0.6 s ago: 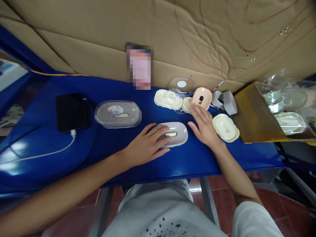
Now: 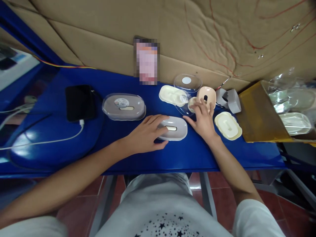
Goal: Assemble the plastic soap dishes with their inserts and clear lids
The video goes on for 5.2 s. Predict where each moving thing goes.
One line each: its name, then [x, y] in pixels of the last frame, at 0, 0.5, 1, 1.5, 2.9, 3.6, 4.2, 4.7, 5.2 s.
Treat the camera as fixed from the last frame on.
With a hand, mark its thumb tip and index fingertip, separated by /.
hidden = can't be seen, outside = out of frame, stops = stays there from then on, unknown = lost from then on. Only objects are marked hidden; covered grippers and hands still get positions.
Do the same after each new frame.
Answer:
medium gray soap dish insert: [171, 128] [170, 124] [170, 130] [168, 129] [133, 113] stops
medium clear lid with sticker: [185, 104] [171, 121] [170, 127] [168, 127] [132, 110] stops
peach soap dish insert: [206, 98] [206, 98] [206, 98] [206, 98] [199, 104] [174, 124] [172, 127] stops
medium clear lid with sticker: [187, 82] [187, 82] [187, 82] [187, 82] [187, 82] [187, 82] [187, 82] [187, 82] [185, 105]
medium cream soap dish base: [173, 95] [173, 95] [173, 95] [173, 95] [174, 132] [172, 137] [171, 131] stops
left hand: [166, 139]/[167, 133] [166, 137]/[166, 107] [165, 142]/[172, 116] [165, 139]/[169, 133] [165, 140]/[170, 132] [164, 137]/[171, 127] [163, 138]/[167, 135] [165, 138]/[167, 134] [165, 137]/[174, 119]
right hand: [183, 117]/[187, 106] [184, 132]/[179, 118] [177, 140]/[168, 129] [184, 121]/[179, 103] [193, 111]/[197, 103] [187, 142]/[178, 136] [178, 140]/[174, 135] [195, 99]/[196, 85] [189, 106]/[190, 105]

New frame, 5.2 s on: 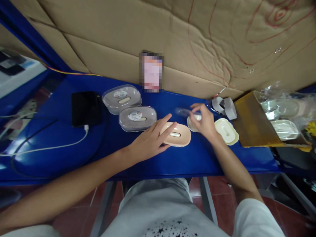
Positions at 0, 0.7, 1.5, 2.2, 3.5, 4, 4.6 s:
peach soap dish insert: [175, 134] [176, 136] [172, 134] [127, 138] stops
medium clear lid with sticker: [187, 112] [176, 133] [173, 132] [126, 136] stops
small cream soap dish base: [196, 123] [196, 123] [196, 123] [196, 123] [183, 142] [182, 140] [183, 143]
small cream soap dish base: [227, 131] [227, 131] [227, 131] [227, 131] [191, 123] [187, 123] [190, 125]
left hand: [168, 141]/[177, 124] [169, 146]/[176, 130] [171, 146]/[176, 126] [178, 171]/[189, 169] [170, 152]/[169, 150] [167, 151]/[168, 152] [171, 154]/[170, 154]
right hand: [190, 112]/[191, 112] [183, 149]/[179, 146] [174, 147]/[164, 137] [176, 138]/[167, 125] [203, 117]/[198, 116] [189, 133]/[185, 122] [226, 125]/[231, 118]

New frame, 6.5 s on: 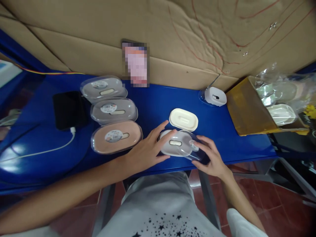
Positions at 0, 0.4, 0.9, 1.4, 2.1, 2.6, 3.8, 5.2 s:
small cream soap dish base: [184, 119] [184, 119] [184, 119] [184, 119] [194, 119] [188, 129] [163, 122] hidden
small gray soap dish insert: [175, 143] [174, 144] [174, 144] [174, 145] [177, 134] [172, 93] stops
small gray soap dish insert: [216, 96] [216, 96] [216, 96] [216, 96] [216, 96] [216, 96] [176, 122] [177, 134]
small clear lid with sticker: [190, 146] [176, 143] [176, 143] [175, 144] [178, 132] [172, 90] stops
small clear lid with sticker: [205, 97] [205, 97] [205, 97] [205, 97] [205, 97] [205, 97] [205, 97] [177, 132]
left hand: [167, 153]/[174, 132] [167, 156]/[175, 133] [168, 155]/[174, 132] [167, 156]/[172, 129] [164, 142]/[170, 138] [184, 124]/[187, 112] [155, 134]/[171, 126] [169, 145]/[170, 120]
right hand: [194, 159]/[195, 143] [183, 158]/[176, 145] [182, 157]/[172, 146] [177, 159]/[167, 150] [198, 134]/[193, 124] [199, 135]/[194, 123] [179, 136]/[169, 127] [181, 145]/[172, 135]

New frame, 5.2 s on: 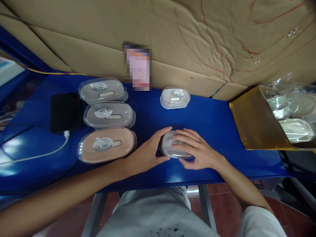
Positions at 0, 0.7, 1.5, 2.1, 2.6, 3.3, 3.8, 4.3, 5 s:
medium gray soap dish insert: [109, 116] [109, 116] [116, 117] [150, 133] [165, 145] [195, 148] [210, 143] [217, 156] [217, 156]
medium clear lid with sticker: [108, 113] [108, 113] [114, 112] [147, 123] [156, 136] stops
medium cream soap dish base: hidden hidden hidden hidden hidden [201, 166] [205, 172] stops
peach soap dish insert: [107, 145] [107, 145] [178, 142] [190, 130] [203, 126] [229, 128] stops
medium clear lid with sticker: [106, 144] [106, 144] [188, 124] [204, 105] stops
medium cream soap dish base: hidden hidden [177, 144] [185, 133] [191, 131] [225, 137] stops
small gray soap dish insert: [175, 99] [175, 99] [175, 99] [175, 99] [175, 99] [175, 99] [175, 99] [177, 97] [176, 107]
small gray soap dish insert: [177, 145] [198, 122] [226, 107] [226, 107] [226, 107] [222, 105] [223, 115] [221, 111] [232, 113]
small clear lid with sticker: [177, 142] [198, 119] [227, 104] [227, 104] [227, 104] [223, 102] [231, 111] hidden hidden
left hand: [168, 156]/[170, 128] [148, 151]/[161, 142] [131, 128]/[135, 111] [151, 136]/[152, 115] [165, 146]/[165, 131] [182, 153]/[187, 149] [186, 148]/[192, 145] [177, 107]/[182, 96] [180, 115]/[183, 112]
right hand: [181, 157]/[171, 146] [200, 132]/[195, 122] [190, 136]/[187, 120] [186, 139]/[184, 128] [192, 130]/[192, 125] [223, 111]/[223, 98] [228, 111]/[229, 102] [216, 117]/[215, 113] [244, 111]/[239, 104]

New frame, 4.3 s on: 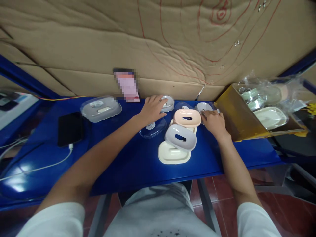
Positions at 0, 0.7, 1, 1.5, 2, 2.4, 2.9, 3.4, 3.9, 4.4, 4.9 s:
large gray soap dish insert: [101, 109] [101, 109] [101, 109] [101, 109] [104, 109] [123, 130] [147, 145] [146, 147] [168, 122] [170, 125] [190, 113]
large clear lid: [99, 105] [99, 105] [99, 105] [99, 105] [102, 106] [121, 126] [137, 123] stops
large cream soap dish base: hidden hidden hidden hidden hidden hidden hidden [149, 158] [149, 158] [141, 150] [113, 146]
medium gray soap dish insert: [181, 138] [181, 138] [181, 138] [181, 138] [182, 142] [191, 130] [186, 131] [182, 131] stops
medium clear lid with sticker: [152, 127] [152, 127] [152, 127] [152, 127] [152, 127] [152, 127] [152, 127] [176, 153] [164, 141] stops
medium cream soap dish base: [173, 153] [173, 153] [173, 153] [173, 153] [166, 157] [171, 148] [177, 137] stops
small gray soap dish insert: [163, 104] [161, 112] [160, 112] [177, 105] [166, 108] stops
small gray soap dish insert: [204, 110] [211, 110] [206, 107] stops
small clear lid with sticker: [162, 101] [160, 106] [148, 104] stops
left hand: [164, 113]/[168, 102] [167, 118]/[170, 116] [164, 120]/[168, 115] [175, 111]/[182, 105] [114, 117]/[111, 104] [128, 130]/[124, 119] [152, 155]/[153, 144] [145, 157]/[149, 152] [160, 134]/[169, 129] [147, 156]/[148, 138] [118, 155]/[126, 142]
right hand: [201, 116]/[202, 113] [221, 107]/[218, 102] [202, 115]/[199, 113] [204, 112]/[201, 108] [169, 168]/[159, 155] [168, 152]/[159, 142] [176, 129]/[172, 122] [165, 181]/[158, 168] [185, 144]/[175, 141] [176, 146]/[171, 135] [194, 124]/[193, 115]

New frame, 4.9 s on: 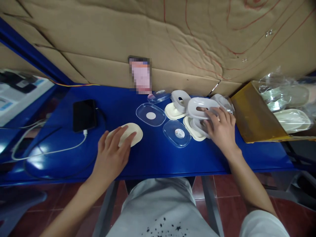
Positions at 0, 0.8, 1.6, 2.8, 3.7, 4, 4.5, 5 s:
medium gray soap dish insert: [201, 126] [200, 119] [201, 125] [202, 145] [161, 159] [161, 157] [154, 157] [144, 160]
medium clear lid with sticker: [177, 133] [168, 128] [158, 127] [158, 127] [158, 127] [158, 127] [158, 127] [182, 136]
medium cream soap dish base: [194, 130] [194, 130] [194, 130] [172, 154] [168, 164] [166, 159] [161, 156] [154, 160]
left hand: [130, 144]/[138, 133] [162, 131]/[168, 126] [176, 155]/[167, 154] [162, 169]/[165, 161] [159, 171]/[165, 160] [157, 171]/[163, 164] [156, 171]/[157, 168] [150, 172]/[149, 160]
right hand: [206, 121]/[206, 111] [188, 128]/[188, 125] [185, 138]/[190, 139] [204, 160]/[206, 143] [174, 173]/[166, 162] [176, 170]/[164, 166] [177, 153]/[164, 146] [191, 149]/[188, 135]

